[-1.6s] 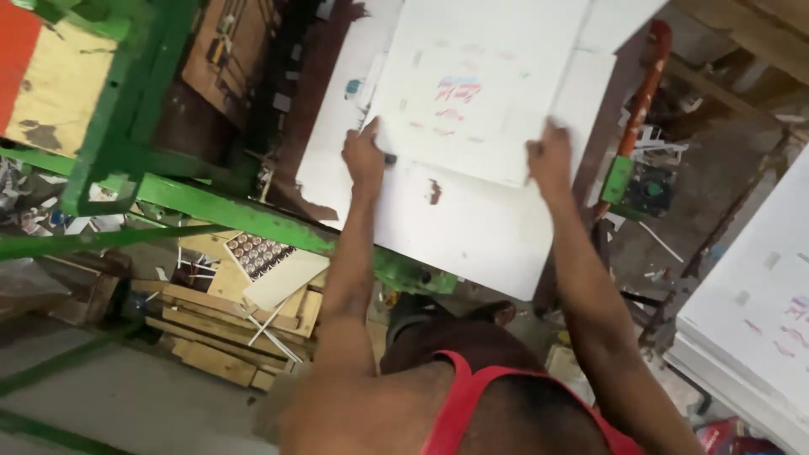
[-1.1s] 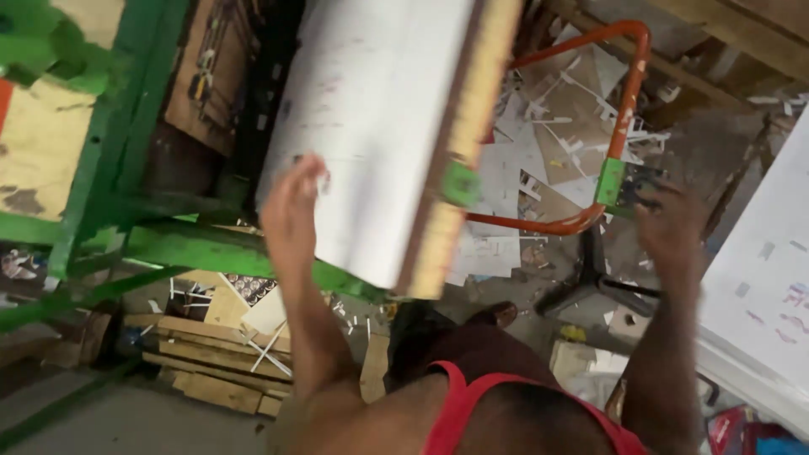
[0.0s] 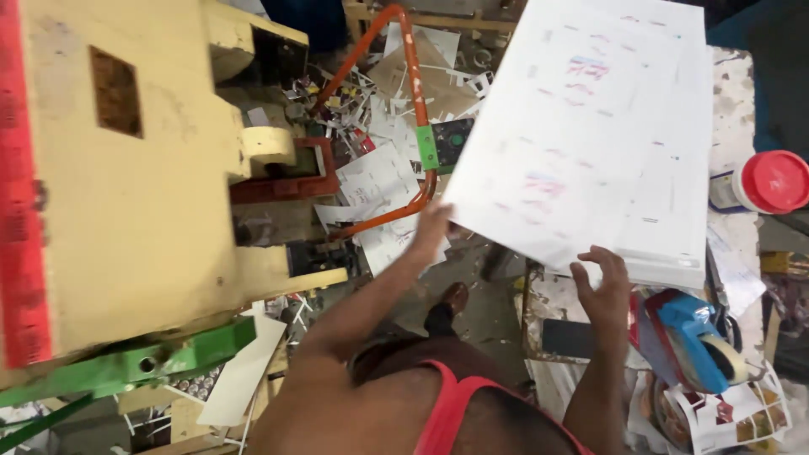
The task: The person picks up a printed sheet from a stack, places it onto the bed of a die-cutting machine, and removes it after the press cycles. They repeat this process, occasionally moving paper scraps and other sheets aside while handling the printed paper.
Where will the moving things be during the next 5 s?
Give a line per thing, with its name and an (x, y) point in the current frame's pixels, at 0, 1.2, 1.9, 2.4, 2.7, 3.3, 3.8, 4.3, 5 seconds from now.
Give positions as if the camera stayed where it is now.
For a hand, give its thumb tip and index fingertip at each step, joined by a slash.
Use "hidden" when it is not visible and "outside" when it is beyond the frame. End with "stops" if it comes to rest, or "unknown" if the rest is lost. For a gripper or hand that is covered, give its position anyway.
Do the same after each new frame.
white printed sheet: (565, 126) (80, 172) hidden hidden hidden hidden hidden hidden hidden
white printed sheet: (676, 152) (676, 152) (635, 134) (633, 117) (538, 175) (212, 129) hidden hidden hidden
white printed sheet: hidden hidden hidden (555, 146) (555, 146) (555, 146) (555, 146) (661, 147) (556, 219)
left hand: (452, 207)/(460, 207) (108, 255)/(97, 244) (431, 223)/(440, 218) (606, 199)/(603, 165) (436, 271)/(446, 223) (170, 237)/(164, 219) (91, 394)/(107, 381) (484, 236)/(490, 232) (479, 286)/(488, 247)
right hand: (576, 265)/(587, 255) (305, 157)/(294, 140) (542, 231)/(573, 218) (675, 216)/(671, 213) (585, 243)/(565, 223) (305, 172)/(300, 152) (521, 217)/(538, 206) (559, 245)/(575, 241) (588, 247)/(582, 229)

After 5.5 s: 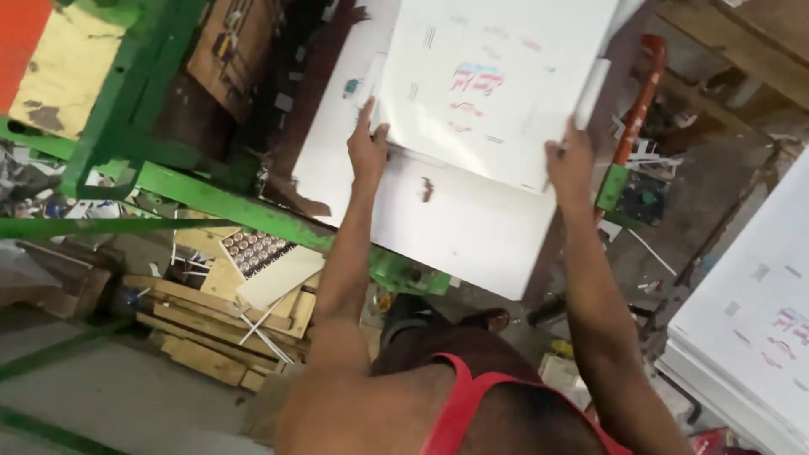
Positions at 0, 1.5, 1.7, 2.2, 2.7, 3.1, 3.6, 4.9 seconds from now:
white printed sheet: (490, 61) hidden hidden (403, 80) hidden hidden hidden hidden
white printed sheet: (762, 288) (777, 278) (762, 299) (574, 96) (453, 72) hidden hidden hidden
white printed sheet: hidden outside outside outside outside outside outside (468, 78)
left hand: (385, 126)/(372, 100) (785, 351)/(798, 333) (801, 369)/outside (433, 165)/(425, 134) (346, 141)/(348, 129) (394, 269)/(407, 264) (663, 304)/(668, 304) (369, 142)/(371, 127)
right hand: (548, 143)/(570, 113) outside outside (628, 194)/(667, 163) (529, 147)/(534, 125) (684, 329)/(733, 331) (687, 325)/(698, 331) (521, 157)/(538, 131)

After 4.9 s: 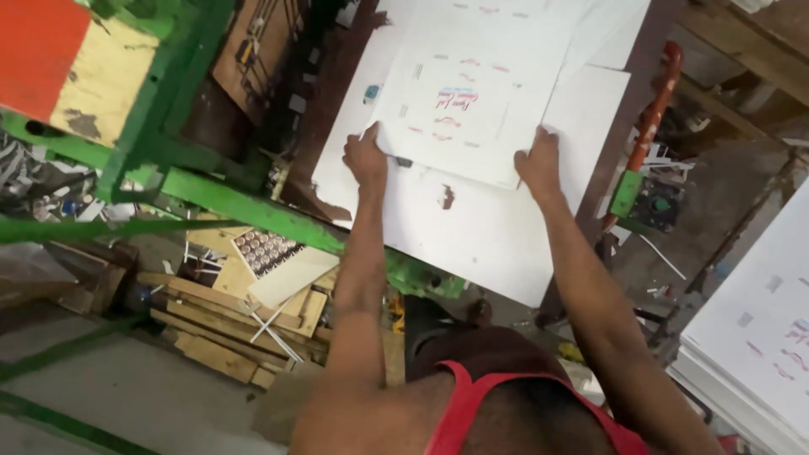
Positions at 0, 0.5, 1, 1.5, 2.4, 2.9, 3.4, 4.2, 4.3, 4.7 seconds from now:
white printed sheet: (470, 70) (407, 72) hidden hidden hidden hidden hidden hidden hidden hidden
white printed sheet: (769, 310) (769, 310) outside outside (463, 73) (421, 58) hidden hidden hidden hidden
white printed sheet: hidden hidden hidden (791, 320) (791, 320) (791, 320) outside (666, 271) (670, 271) (499, 81)
left hand: (372, 137)/(374, 121) (364, 210)/(378, 200) (654, 308)/(658, 306) (636, 283)/(635, 289) (361, 144)/(367, 127) (355, 219)/(365, 227) (627, 295)/(633, 294) (696, 320)/(718, 283) (640, 306)/(660, 267) (395, 150)/(393, 129)
right hand: (523, 151)/(540, 126) (682, 296)/(714, 297) (693, 348)/(704, 353) (754, 420)/(763, 420) (521, 144)/(539, 122) (681, 289)/(713, 293) (703, 361)/(718, 360) (755, 372)/(733, 350) (750, 350)/(716, 316) (561, 139)/(594, 114)

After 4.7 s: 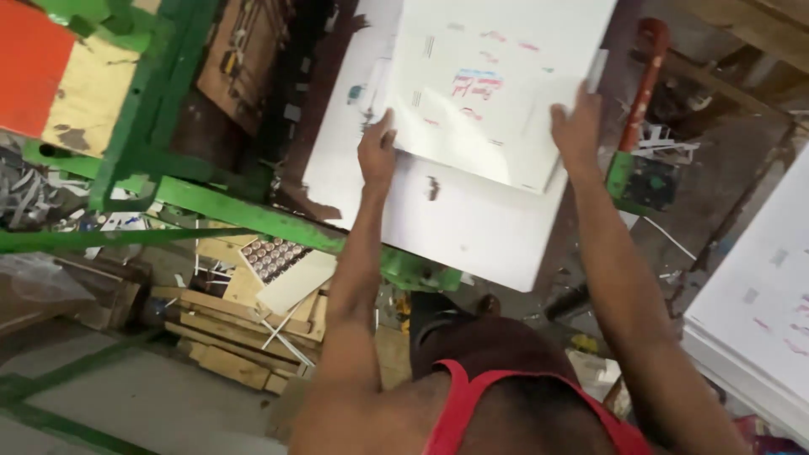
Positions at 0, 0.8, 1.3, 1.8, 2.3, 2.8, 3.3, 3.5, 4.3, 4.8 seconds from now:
white printed sheet: (769, 281) (769, 281) outside outside (519, 80) (416, 63) hidden hidden hidden hidden
white printed sheet: hidden hidden hidden outside outside outside outside outside outside (552, 100)
left hand: (392, 132)/(388, 111) (441, 231)/(454, 217) (709, 335)/(712, 334) (788, 340)/outside (403, 142)/(401, 116) (337, 141)/(330, 125) (531, 224)/(543, 217) (624, 270)/(628, 269) outside (433, 160)/(436, 130)
right hand: (553, 109)/(585, 82) (690, 333)/(737, 338) (707, 321)/(724, 326) outside (586, 157)/(610, 120) (571, 155)/(572, 130) (704, 339)/(740, 338) (713, 337)/(728, 338) outside (617, 168)/(642, 142)

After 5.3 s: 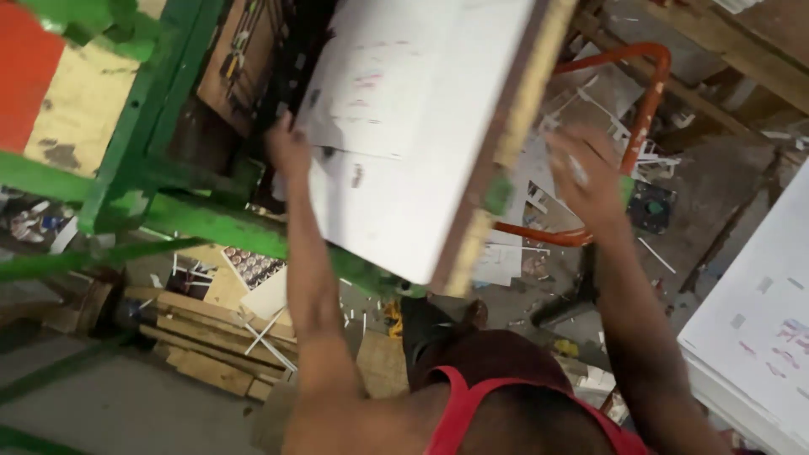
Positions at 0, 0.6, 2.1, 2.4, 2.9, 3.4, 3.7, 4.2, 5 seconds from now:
white printed sheet: (765, 303) outside (494, 90) (373, 74) (374, 79) (711, 240) (685, 315) (483, 94) hidden
left hand: (297, 129)/(288, 114) (524, 216)/(532, 215) (344, 153)/(340, 147) (442, 103)/(408, 66) (411, 153)/(410, 107) (494, 173)/(463, 134) (575, 303)/(597, 297) (373, 143)/(366, 117) (375, 269)/(383, 249)
right hand: (553, 158)/(551, 137) (673, 338)/(694, 340) (680, 332)/(692, 311) (676, 314)/(702, 303) (516, 214)/(498, 150) (682, 320)/(712, 284) (671, 346)/(676, 322) (592, 71)/(597, 52) (695, 318)/(749, 323)

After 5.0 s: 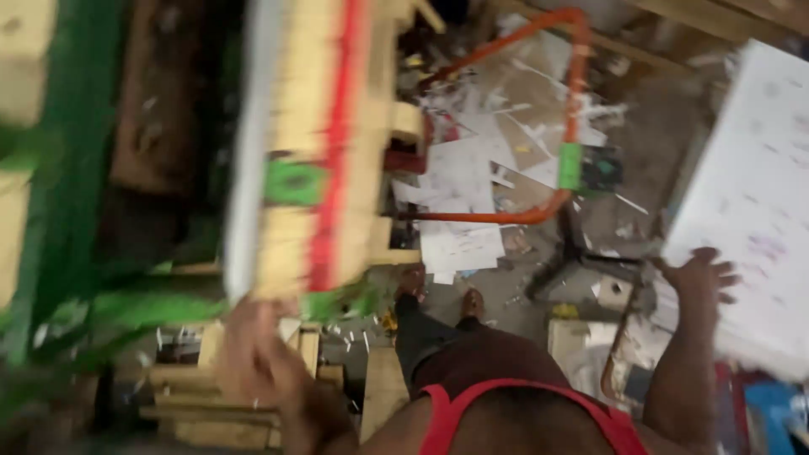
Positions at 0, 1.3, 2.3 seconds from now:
white printed sheet: (752, 202) (667, 248) (238, 164)
left hand: (274, 288)/(281, 265) (559, 295)/(584, 252) (184, 267)/(174, 252)
right hand: (647, 251)/(696, 242) (666, 294)/(649, 273) (580, 222)/(587, 207)

